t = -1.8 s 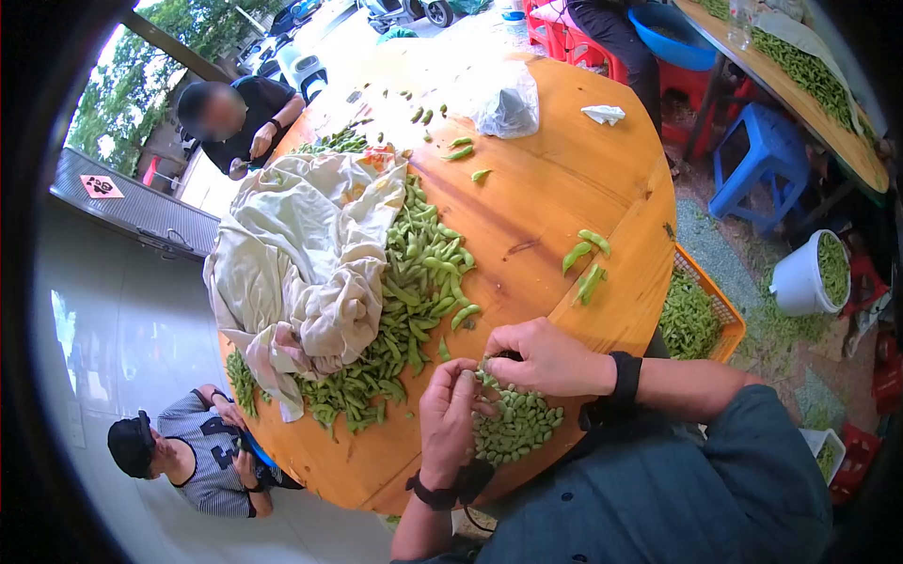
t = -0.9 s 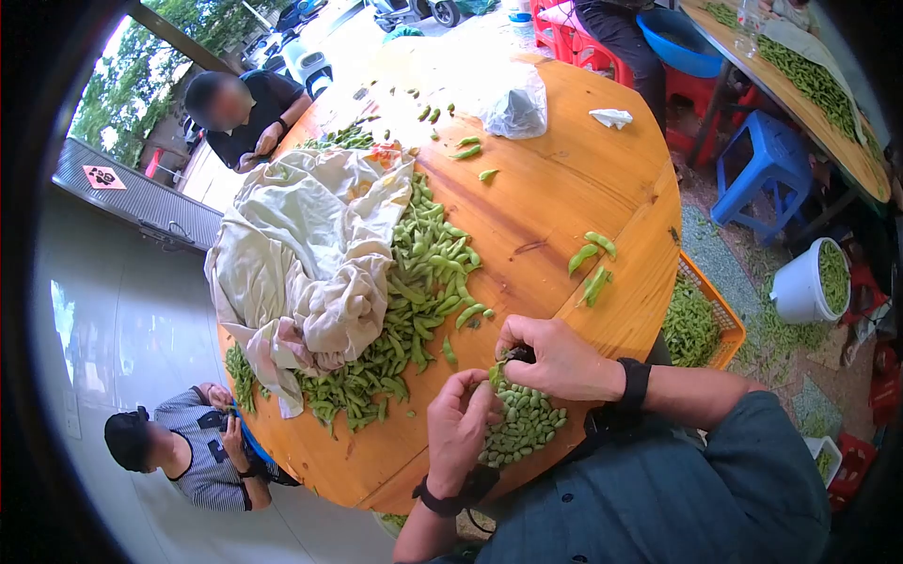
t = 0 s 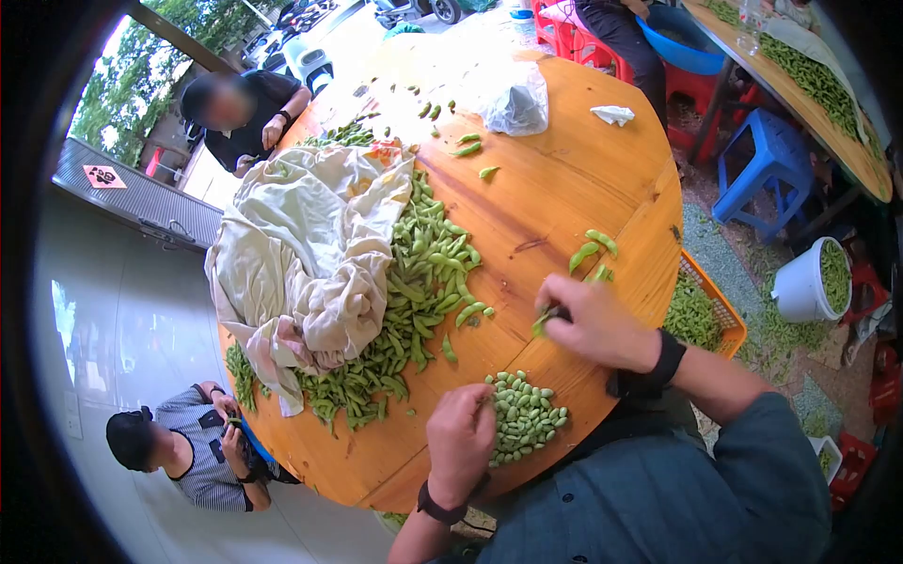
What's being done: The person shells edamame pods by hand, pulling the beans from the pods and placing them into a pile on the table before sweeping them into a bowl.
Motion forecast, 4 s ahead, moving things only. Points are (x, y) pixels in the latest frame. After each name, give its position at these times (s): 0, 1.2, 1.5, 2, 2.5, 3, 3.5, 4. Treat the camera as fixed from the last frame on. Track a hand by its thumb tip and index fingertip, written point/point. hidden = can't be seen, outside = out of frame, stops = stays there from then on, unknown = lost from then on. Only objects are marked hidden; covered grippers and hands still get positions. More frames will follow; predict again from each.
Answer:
green edamame pod: (542, 323) (579, 270) stops
green edamame pod: (449, 348) (499, 375) (502, 375) (505, 380) (499, 380) (497, 378) (501, 374) hidden
small dark knife: (557, 313) (522, 365) (524, 364) (526, 363) (524, 363) (521, 363) hidden hidden
left hand: (481, 398)/(482, 388) (490, 381)/(494, 378) (496, 386)/(491, 379) (494, 383)/(496, 382) (491, 378)/(499, 380) (483, 371)/(496, 375) (499, 382)/(500, 368) (496, 392)/(495, 387)
right hand: (548, 324)/(546, 309) (515, 370)/(503, 360) (512, 370)/(504, 362) (516, 372)/(506, 369) (513, 370)/(509, 366) (502, 379)/(500, 370) (506, 372)/(511, 365) (557, 301)/(554, 283)

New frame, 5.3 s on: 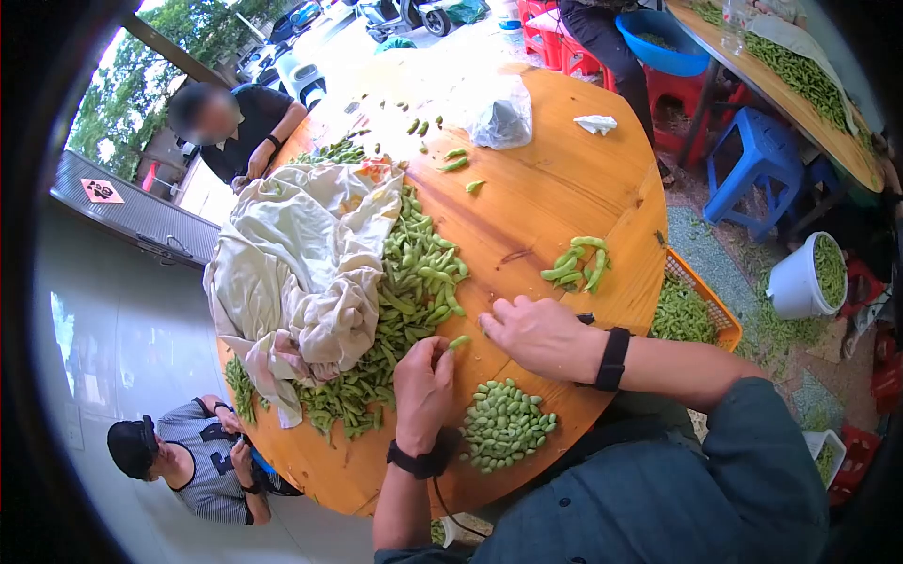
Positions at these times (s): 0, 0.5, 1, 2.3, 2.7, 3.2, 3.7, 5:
green edamame pod: (457, 343) (472, 358) (489, 364) (499, 366) (489, 373) (483, 372) (483, 374) (480, 388)
left hand: (449, 353)/(442, 346) (465, 366)/(460, 363) (486, 379)/(480, 367) (495, 382)/(488, 375) (481, 390)/(476, 382) (480, 389)/(473, 379) (484, 388)/(477, 381) (477, 394)/(475, 391)
right hand: (512, 335)/(500, 320) (514, 369)/(509, 369) (506, 366)/(497, 362) (509, 365)/(500, 362) (503, 375)/(495, 379) (497, 372)/(496, 377) (497, 373)/(496, 380) (492, 386)/(496, 377)

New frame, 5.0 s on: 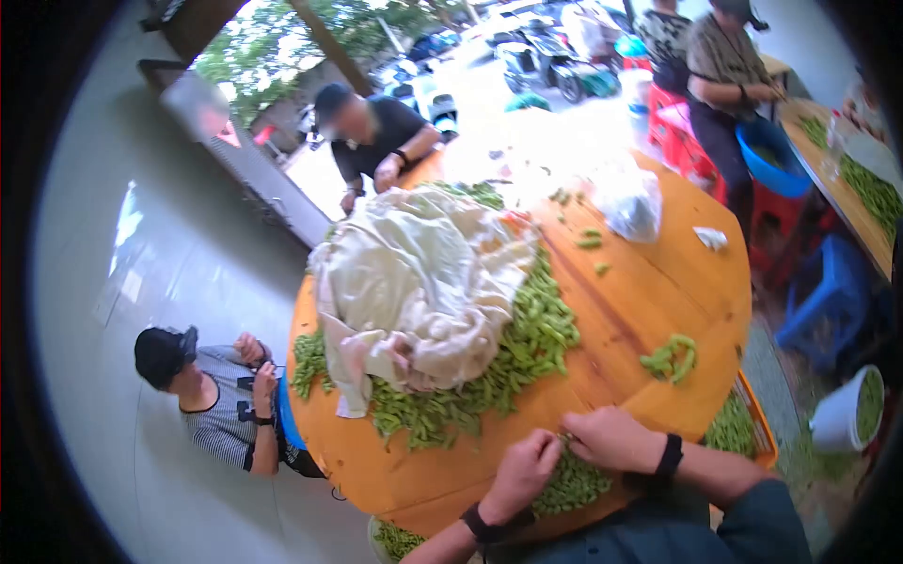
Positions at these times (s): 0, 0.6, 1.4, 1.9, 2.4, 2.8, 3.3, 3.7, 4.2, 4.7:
green edamame pod: (563, 439) (562, 430) (561, 421) (574, 425) (574, 433) (568, 434) (569, 437) (626, 375) (620, 370) (620, 370)
left hand: (557, 443)/(554, 441) (553, 434)/(547, 433) (553, 427)/(559, 435) (561, 439)/(567, 436) (570, 449)/(567, 443) (561, 438)/(566, 441) (552, 443)/(562, 438) (552, 440)/(564, 419) (578, 480)/(579, 441) (506, 407)/(493, 400)
right hand: (572, 440)/(577, 434) (570, 438)/(580, 431) (565, 446)/(573, 434) (569, 436)/(576, 440) (577, 438)/(577, 442) (573, 436)/(572, 432) (582, 435)/(588, 431) (650, 369)/(651, 358) (595, 443)/(591, 432) (596, 428)/(591, 422)

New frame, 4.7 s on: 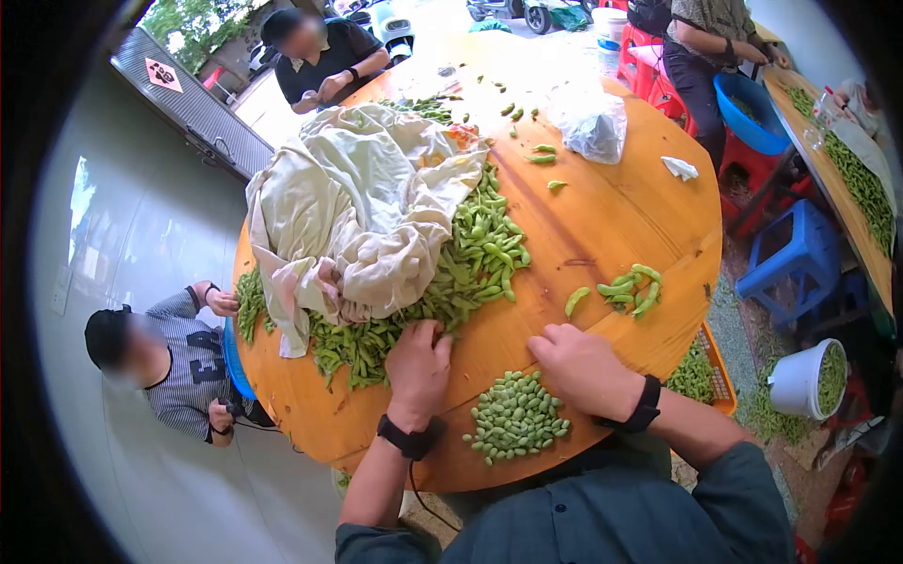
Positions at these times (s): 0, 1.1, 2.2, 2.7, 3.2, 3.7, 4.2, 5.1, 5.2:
green edamame pod: hidden (526, 362) (522, 369) (522, 373) (523, 373) (521, 375) (544, 357) (586, 323) (586, 323)
left hand: (449, 338)/(434, 330) (517, 374)/(512, 372) (515, 376)/(518, 376) (513, 373)/(519, 379) (516, 373)/(513, 367) (516, 378)/(516, 370) (490, 389)/(496, 379) (495, 359)/(491, 355) (496, 359)/(494, 358)
right hand: (550, 364)/(544, 357) (537, 365)/(531, 358) (535, 371)/(534, 369) (528, 359)/(527, 367) (526, 368)/(525, 378) (529, 364)/(529, 371) (558, 345)/(560, 342) (542, 380)/(540, 376) (538, 384)/(533, 380)

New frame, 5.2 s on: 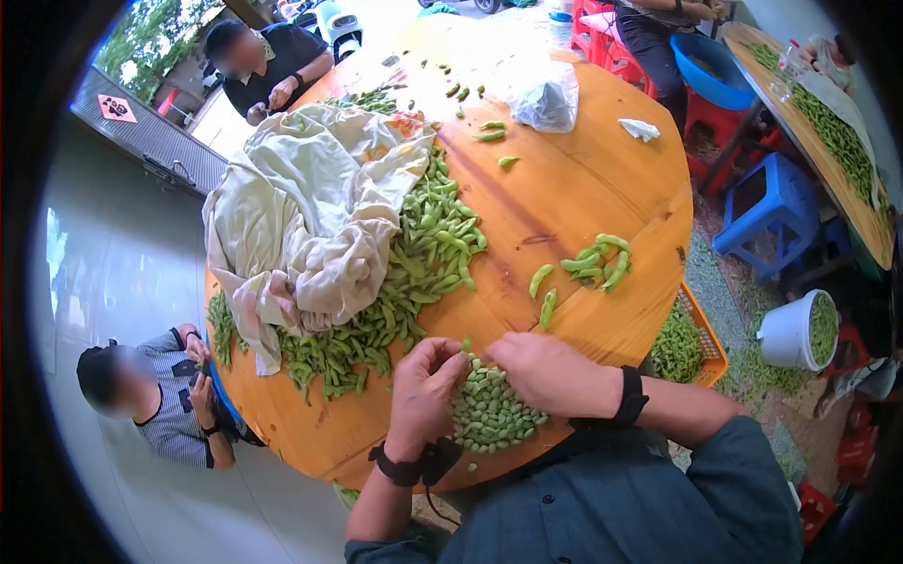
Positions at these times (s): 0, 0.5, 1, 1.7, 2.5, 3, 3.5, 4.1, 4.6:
green edamame pod: (466, 347) (493, 362) (497, 368) (492, 373) (489, 363) (487, 366) (483, 365) (482, 368) (490, 366)
left hand: (462, 353)/(460, 352) (484, 371)/(486, 361) (488, 381)/(486, 371) (486, 379)/(479, 373) (483, 371)/(483, 372) (485, 372)/(483, 372) (473, 361)/(484, 366) (473, 366)/(476, 365) (487, 372)/(486, 367)
right hand: (509, 374)/(503, 370) (509, 356)/(501, 341) (515, 358)/(507, 353) (506, 369)/(499, 362) (496, 364)/(492, 358) (501, 364)/(495, 356) (496, 360)/(490, 353) (497, 355)/(497, 348) (499, 356)/(501, 344)

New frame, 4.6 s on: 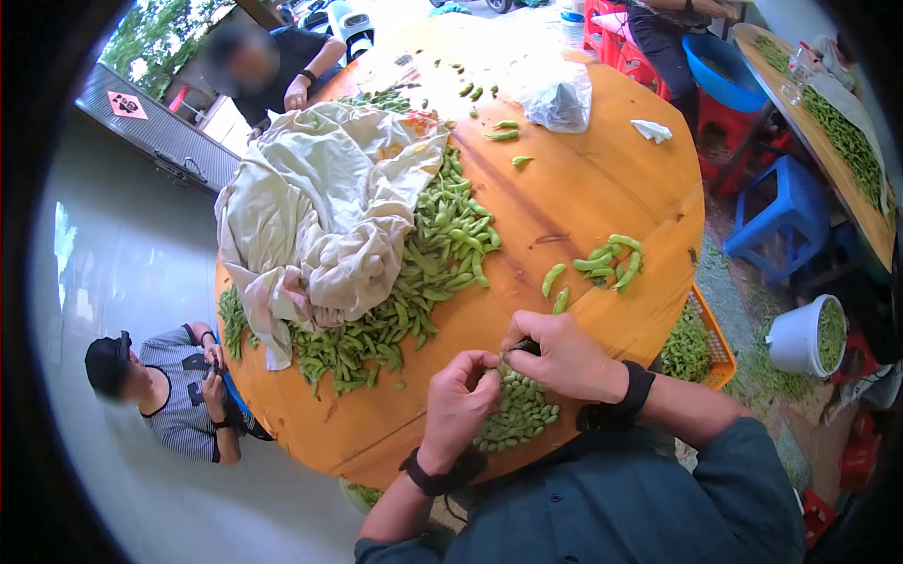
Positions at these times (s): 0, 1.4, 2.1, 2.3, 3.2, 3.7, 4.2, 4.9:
green edamame pod: (501, 364) (546, 306) stops
short green edamame pod: hidden hidden (460, 342) (460, 342) (465, 342) (498, 366) (503, 372) (500, 377)
small dark knife: (525, 347) hidden hidden hidden (545, 349) (518, 362) (521, 366) (526, 370)
left hand: (498, 370)/(497, 365) (508, 332)/(506, 322) (438, 347)/(436, 336) (436, 346)/(430, 339) (452, 351)/(461, 335) (495, 374)/(487, 367) (501, 379)/(492, 378) (493, 379)/(485, 372)
right hand: (511, 353)/(513, 342) (555, 348)/(550, 342) (535, 375)/(529, 364) (552, 359)/(539, 350) (550, 356)/(543, 343) (514, 368)/(505, 351) (511, 379)/(516, 370) (514, 374)/(508, 367)

